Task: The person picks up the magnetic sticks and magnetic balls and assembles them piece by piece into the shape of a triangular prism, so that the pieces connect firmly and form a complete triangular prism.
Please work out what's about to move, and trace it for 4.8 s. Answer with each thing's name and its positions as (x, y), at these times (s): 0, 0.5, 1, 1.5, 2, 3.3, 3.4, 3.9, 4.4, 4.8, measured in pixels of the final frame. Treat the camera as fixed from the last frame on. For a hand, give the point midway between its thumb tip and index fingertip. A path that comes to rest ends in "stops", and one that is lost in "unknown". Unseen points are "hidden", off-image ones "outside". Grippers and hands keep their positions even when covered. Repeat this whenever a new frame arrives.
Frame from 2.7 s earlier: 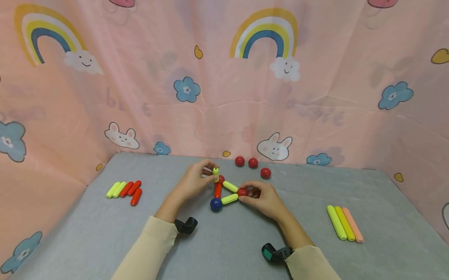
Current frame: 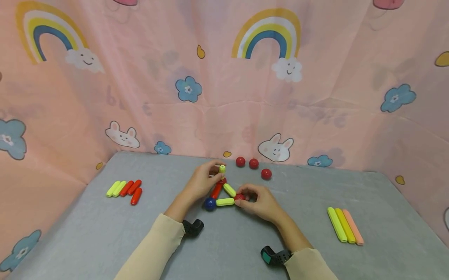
triangle of magnetic sticks and balls: (224, 194) (225, 196) (228, 201) (231, 205) stops
short yellow magnetic stick: (222, 170) (225, 172) (231, 176) (237, 180) (237, 180) (237, 181) stops
red magnetic ball: (267, 174) (267, 174) (265, 175) (265, 177) (266, 179) (248, 170) (246, 170) (242, 173) stops
left hand: (232, 169) (234, 170) (241, 174) (247, 179) stops
right hand: (241, 197) (259, 178) (265, 176) (270, 177) (271, 177) (253, 168) (251, 169) (247, 171) stops

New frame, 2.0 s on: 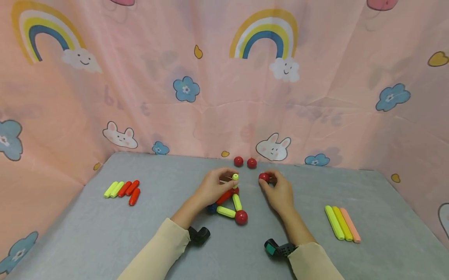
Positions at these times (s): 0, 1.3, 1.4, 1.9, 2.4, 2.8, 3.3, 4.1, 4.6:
red magnetic ball: (264, 178) (246, 169) (244, 170) (240, 172) (238, 172) (238, 172) (236, 171) (237, 171) (240, 172)
left hand: (244, 177) (243, 177) (243, 177) (243, 177) (242, 177) (242, 177) (242, 177) (232, 196) (223, 200)
right hand: (269, 176) (251, 167) (249, 168) (245, 171) (243, 170) (243, 171) (244, 173) (238, 188) (241, 188)

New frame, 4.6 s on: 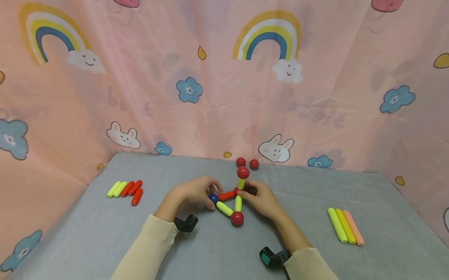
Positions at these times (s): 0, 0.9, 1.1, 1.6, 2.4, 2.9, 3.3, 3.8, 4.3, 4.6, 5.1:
short red magnetic stick: (137, 197) (137, 197) (137, 197) (137, 197) (138, 196) (144, 194) (154, 188) (182, 177) (215, 166) (220, 169) (216, 174)
left hand: (225, 200) (215, 185) (203, 181) (175, 181) (146, 192) (152, 194) (165, 190) (190, 180) (221, 169) (227, 170) (224, 175)

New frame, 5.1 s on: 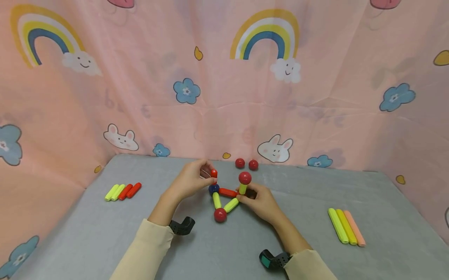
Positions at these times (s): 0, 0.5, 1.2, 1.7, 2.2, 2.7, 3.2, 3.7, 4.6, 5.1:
triangle of magnetic sticks and balls: (225, 200) (225, 200) (226, 199) (232, 198) (241, 196) stops
short yellow magnetic stick: (243, 188) (243, 189) (244, 188) (248, 185) (254, 179) (252, 178) (252, 177) (252, 177) (252, 177) (251, 181)
red magnetic ball: (245, 178) (245, 178) (245, 177) (251, 174) (256, 168) (253, 166) (254, 165) (254, 166) (254, 166) hidden
short red magnetic stick: (214, 176) (214, 177) (216, 177) (220, 178) (226, 181) stops
red magnetic ball: (253, 165) (253, 165) (253, 165) (253, 165) (253, 165) hidden hidden hidden (257, 151) (238, 162)
left hand: (222, 176) (222, 178) (225, 176) (229, 179) (234, 183) (234, 187) (234, 183) stops
right hand: (244, 194) (244, 194) (245, 193) (249, 189) (258, 182) (258, 181) (261, 163) (261, 166) (261, 149) (242, 161)

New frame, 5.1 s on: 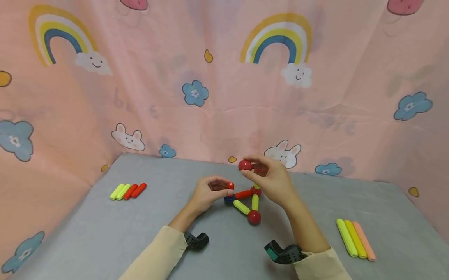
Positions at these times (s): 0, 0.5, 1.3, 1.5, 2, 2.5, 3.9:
red magnetic ball: (245, 166) (235, 173) (232, 180) (231, 179) (231, 180) (231, 179) (230, 172)
right hand: (249, 166) (238, 172) (235, 178) (234, 178) (236, 178) (276, 157) (256, 192)

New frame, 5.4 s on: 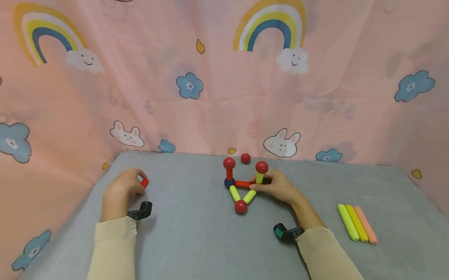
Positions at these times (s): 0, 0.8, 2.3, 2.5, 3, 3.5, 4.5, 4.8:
short yellow magnetic stick: (259, 178) (259, 178) (259, 178) (259, 178) (260, 178) (259, 181) (253, 190) (254, 191)
red magnetic ball: (262, 167) (261, 167) (262, 167) (262, 167) (262, 167) (262, 170) (256, 179) (257, 180)
short red magnetic stick: (229, 174) (229, 174) (229, 171) (229, 171) (229, 173) (236, 165) (245, 166) (245, 166)
red magnetic ball: (229, 163) (229, 163) (229, 163) (229, 163) (229, 162) (235, 154) (246, 155) (247, 156)
short red magnetic stick: (145, 183) (160, 177) (242, 196) (242, 196) (241, 196) (231, 187) (223, 178) (223, 178)
left hand: (152, 185) (169, 178) (251, 197) (251, 198) (250, 200) (240, 192) (233, 182) (234, 183)
right hand: (256, 184) (256, 184) (256, 185) (256, 185) (256, 185) (258, 187) (261, 190) (263, 178)

